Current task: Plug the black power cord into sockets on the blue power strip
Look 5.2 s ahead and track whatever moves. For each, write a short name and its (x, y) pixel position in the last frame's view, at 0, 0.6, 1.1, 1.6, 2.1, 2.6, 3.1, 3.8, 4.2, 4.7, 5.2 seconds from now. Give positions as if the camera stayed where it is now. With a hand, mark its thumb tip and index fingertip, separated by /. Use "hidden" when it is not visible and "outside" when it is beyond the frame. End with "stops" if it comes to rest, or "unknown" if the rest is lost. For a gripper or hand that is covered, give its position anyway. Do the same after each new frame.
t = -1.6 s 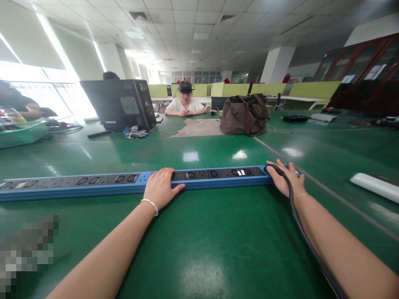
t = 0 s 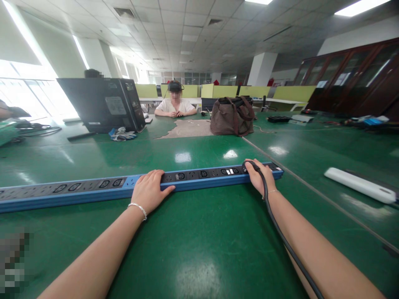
black power cord: (274, 221) (270, 219) (272, 220) (271, 222) (271, 225) (277, 220) (249, 224) (228, 219) (230, 222) stops
right hand: (247, 163)/(244, 162) (247, 164)/(245, 161) (246, 165)/(245, 163) (245, 167)/(244, 163) (245, 168)/(245, 162) (259, 160)/(253, 157) (221, 164)/(218, 163) (213, 171)/(215, 165) (213, 171)/(215, 165) (213, 171)/(214, 165) (215, 168)/(214, 165)

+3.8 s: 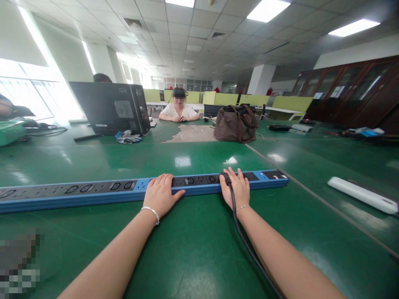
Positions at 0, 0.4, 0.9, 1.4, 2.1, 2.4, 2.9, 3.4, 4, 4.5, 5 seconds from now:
black power cord: (238, 226) (239, 228) (240, 228) (241, 228) (197, 229) (193, 228) (187, 230) (184, 230) (182, 231) (181, 234) (179, 232)
left hand: (183, 190)/(175, 178) (182, 190)/(174, 178) (182, 190)/(174, 177) (182, 190)/(174, 178) (178, 189)/(173, 177) (176, 188)/(174, 176) (174, 186)/(174, 177) (177, 186)/(174, 176) (174, 185)/(174, 177) (177, 189)/(180, 172) (182, 186)/(183, 175)
right hand: (222, 177)/(223, 171) (222, 177)/(222, 171) (222, 177)/(222, 171) (224, 174)/(222, 171) (180, 175)/(181, 171) (178, 174)/(180, 175) (176, 175)/(180, 173) (179, 176)/(183, 174) (176, 180)/(181, 174) (179, 183)/(180, 174) (186, 192)/(182, 177)

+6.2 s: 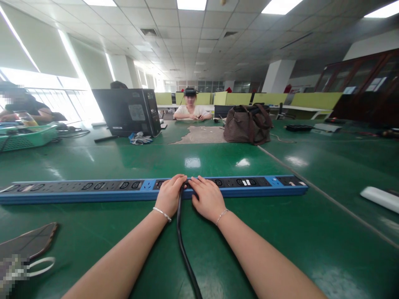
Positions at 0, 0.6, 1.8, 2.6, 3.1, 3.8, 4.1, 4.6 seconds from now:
black power cord: (179, 233) (105, 236) (123, 238) (124, 235) (73, 240) (81, 244) (81, 244) (82, 247)
left hand: (183, 184)/(187, 177) (135, 175)/(134, 168) (149, 187)/(148, 180) (148, 185)/(149, 179) (105, 178)/(101, 171) (109, 184)/(107, 175) (108, 184)/(107, 175) (110, 186)/(109, 179)

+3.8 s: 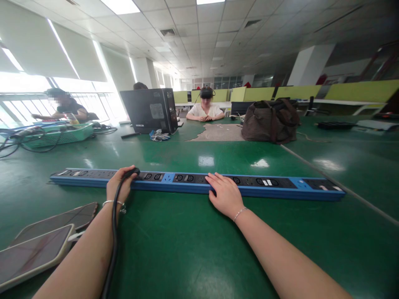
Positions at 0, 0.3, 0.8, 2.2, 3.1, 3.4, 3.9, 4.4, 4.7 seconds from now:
black power cord: (115, 223) (115, 222) (115, 225) (119, 225) (141, 224) (142, 225) (146, 229) (146, 225) (146, 223)
left hand: (136, 174)/(134, 167) (135, 174)/(134, 167) (137, 176)/(136, 170) (138, 176)/(137, 169) (164, 174)/(167, 166) (164, 174)/(166, 167) (168, 180)/(169, 172) stops

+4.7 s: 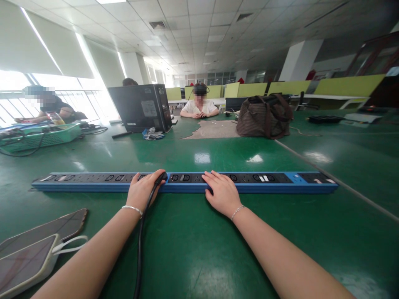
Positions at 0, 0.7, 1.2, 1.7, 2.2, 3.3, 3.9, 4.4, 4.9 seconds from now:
black power cord: (141, 228) (136, 223) (165, 222) (173, 222) (176, 223) (184, 227) (185, 228) stops
left hand: (163, 180)/(165, 173) (155, 174)/(154, 166) (191, 175)/(192, 167) (195, 175)/(197, 168) (197, 176)/(197, 169) (199, 179)/(200, 172) (191, 186)/(193, 170) (191, 186)/(193, 175) (191, 185)/(193, 174)
right hand: (208, 189)/(201, 177) (208, 189)/(201, 177) (207, 189)/(202, 175) (207, 189)/(204, 171) (207, 189)/(204, 172) (207, 189)/(203, 172) (195, 187)/(189, 176) stops

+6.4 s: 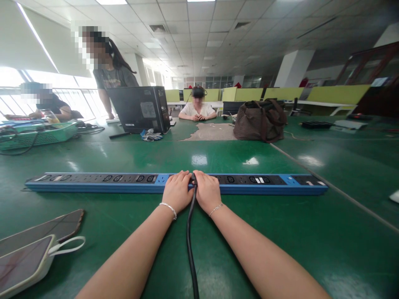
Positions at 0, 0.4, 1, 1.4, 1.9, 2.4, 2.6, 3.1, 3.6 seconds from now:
black power cord: (188, 230) (197, 225) (263, 228) (257, 230) (253, 231) stops
right hand: (196, 180)/(193, 173) (204, 167)/(204, 158) (247, 173)/(242, 170) (243, 176)/(239, 171) stops

